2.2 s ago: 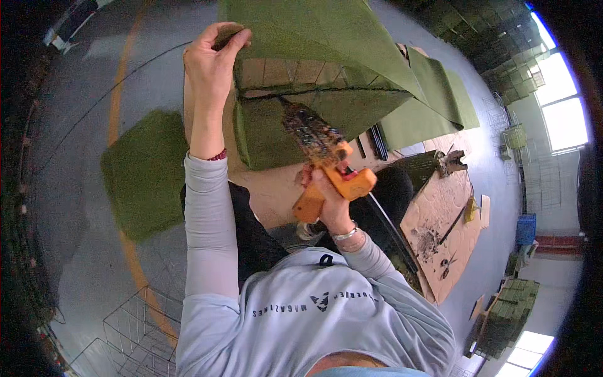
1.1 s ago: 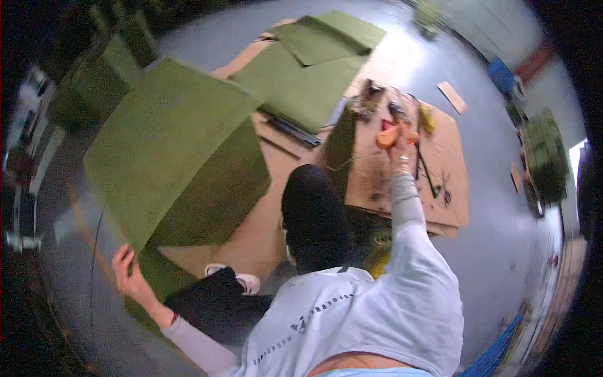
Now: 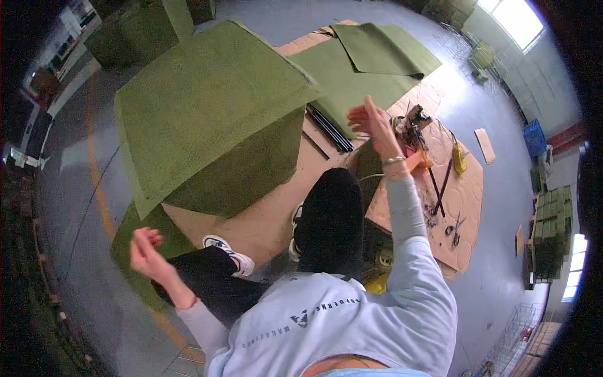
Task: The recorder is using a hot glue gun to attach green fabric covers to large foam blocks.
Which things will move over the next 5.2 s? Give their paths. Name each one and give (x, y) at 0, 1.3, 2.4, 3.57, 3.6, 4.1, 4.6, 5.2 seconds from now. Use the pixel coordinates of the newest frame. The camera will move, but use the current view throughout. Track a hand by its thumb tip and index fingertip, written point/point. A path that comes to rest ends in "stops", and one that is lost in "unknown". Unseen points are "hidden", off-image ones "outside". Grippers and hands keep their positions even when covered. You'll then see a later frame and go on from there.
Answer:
green fabric-covered box: (217, 123) (212, 118) (207, 121) (207, 123) (208, 122) (207, 124) stops
left hand: (146, 229)/(148, 223) (131, 177)/(138, 175) (135, 180)/(142, 176) (137, 177)/(144, 172) stops
right hand: (368, 99)/(353, 113) (314, 88)/(306, 97) (292, 104)/(289, 116) (295, 101)/(294, 110) (295, 101)/(293, 110) (269, 116)/(267, 124) (247, 131)/(244, 140) (259, 127)/(255, 136)

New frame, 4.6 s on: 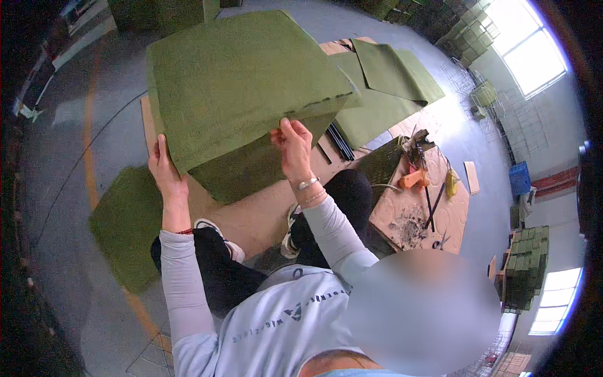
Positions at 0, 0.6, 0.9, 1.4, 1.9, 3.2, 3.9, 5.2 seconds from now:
green fabric-covered box: (243, 102) (238, 104) (241, 102) (238, 105) (240, 106) (231, 108) (234, 107) (222, 111)
right hand: (285, 118)/(278, 125) (296, 116)/(290, 124) (284, 120)/(279, 132) (257, 129)/(253, 141) (268, 124)/(265, 131) (243, 143)/(238, 151) (259, 129)/(256, 139) (202, 157)/(201, 169)

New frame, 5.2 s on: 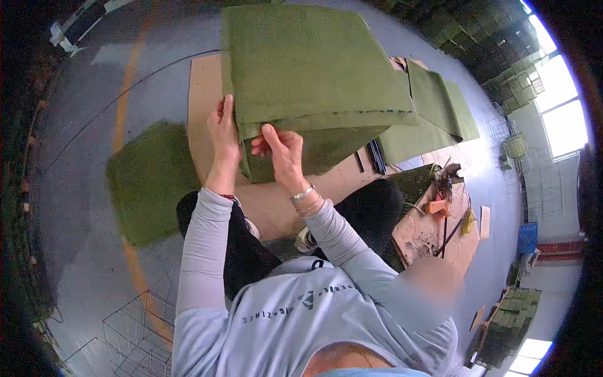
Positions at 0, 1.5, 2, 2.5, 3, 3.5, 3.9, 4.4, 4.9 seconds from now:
orange hot glue gun: (440, 199) (440, 199) (440, 199) (440, 199) (440, 199) (441, 200) (431, 199) (433, 195) (455, 197)
green fabric-covered box: (306, 90) (330, 94) (334, 96) (317, 86) (305, 85) (341, 107) (306, 94) (297, 89) (305, 89)
left hand: (228, 96)/(239, 99) (243, 119)/(242, 114) (208, 101)/(213, 99) (229, 24)/(222, 27) (174, 98)/(163, 103) (326, 165)/(325, 108) (314, 150)/(327, 133) (325, 158)/(335, 146) (341, 159)/(355, 150)
right hand: (265, 128)/(258, 139) (308, 133)/(301, 139) (385, 128)/(375, 135) (371, 121)/(360, 119) (367, 82)/(355, 85) (443, 201)/(442, 201) (443, 211)/(439, 216) (436, 196)/(432, 202) (450, 199)/(443, 196)

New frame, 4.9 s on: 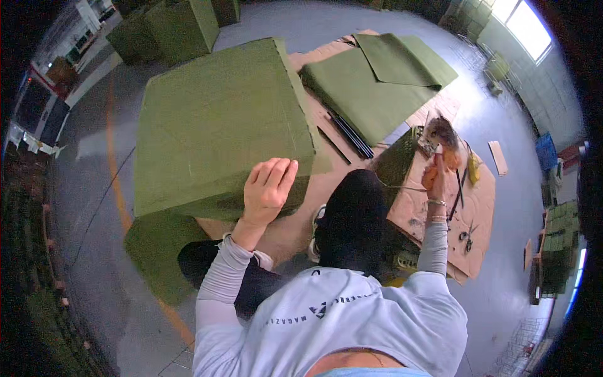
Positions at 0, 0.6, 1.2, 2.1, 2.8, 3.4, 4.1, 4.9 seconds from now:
orange hot glue gun: (443, 153) (352, 126) (329, 74) (319, 60) (356, 130) (314, 58) (320, 53) (350, 83)
green fabric-covered box: (224, 132) (224, 128) (222, 125) (217, 126) (219, 131) (219, 124) (219, 118) (225, 122)
left hand: (287, 177)/(294, 163) (300, 177)/(306, 162) (302, 176)/(307, 165) (299, 180)/(305, 168) (302, 176)/(306, 166) (302, 181)/(307, 166) (302, 183)/(308, 168) (305, 166)/(308, 158)
right hand: (439, 158)/(432, 157) (353, 142)/(355, 145) (329, 88)/(333, 93) (318, 70)/(324, 72) (357, 144)/(359, 147) (315, 67)/(319, 75) (319, 62)/(319, 68) (352, 97)/(350, 104)

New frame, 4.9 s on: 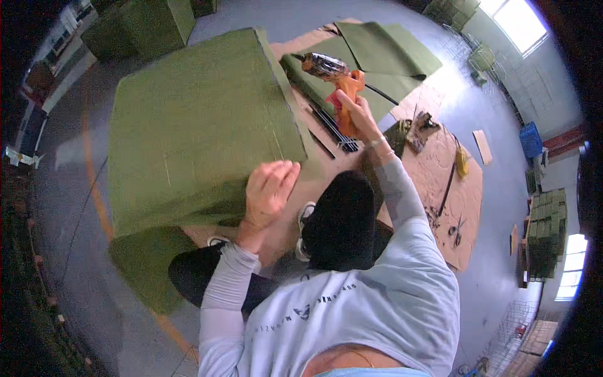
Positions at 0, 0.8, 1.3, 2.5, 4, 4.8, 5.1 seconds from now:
orange hot glue gun: (339, 81) (367, 156) (348, 134) (406, 140) (220, 243) (213, 245) (214, 244)
green fabric-covered box: (203, 132) (206, 146) (204, 141) (206, 141) (206, 164) stops
left hand: (292, 175)/(295, 168) (281, 187)/(282, 178) (281, 184)/(282, 177) (239, 177)/(239, 156) (147, 213)/(145, 208) stops
right hand: (339, 95)/(337, 102) (370, 172)/(370, 170) (348, 154)/(350, 156) (404, 148)/(397, 130) (218, 270)/(216, 244) (209, 269)/(207, 247) (212, 263)/(211, 252)

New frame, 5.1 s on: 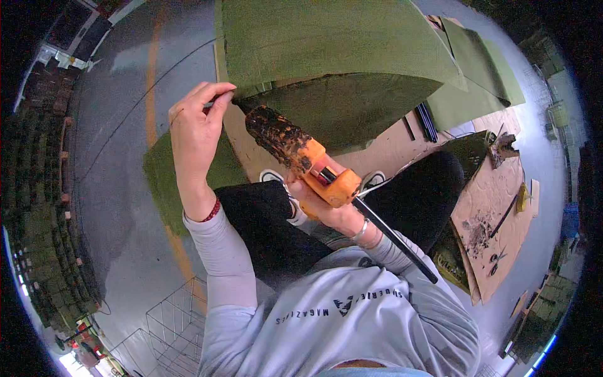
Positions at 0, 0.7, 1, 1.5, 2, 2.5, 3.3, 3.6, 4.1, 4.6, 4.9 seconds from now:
orange hot glue gun: (303, 160) (304, 158) (311, 157) (321, 155) (331, 155) (315, 155) (338, 153) (343, 154) (351, 153) (345, 154) (340, 152)
left hand: (227, 94)/(227, 88) (228, 92)/(227, 87) (229, 93)/(228, 88) (230, 92)/(229, 87) (231, 91)/(229, 86) (231, 91)/(229, 87) (252, 84)/(243, 84) (259, 81)/(250, 82) (266, 77)/(258, 77) stops
right hand: (292, 182)/(294, 170) (295, 181)/(297, 169) (298, 179)/(300, 167) (305, 179)/(308, 167) (314, 178)/(317, 164) (300, 179)/(303, 169) (324, 173)/(323, 165) (329, 173)/(328, 165) (336, 172)/(334, 162) (331, 172)/(332, 164) (324, 172)/(324, 163)

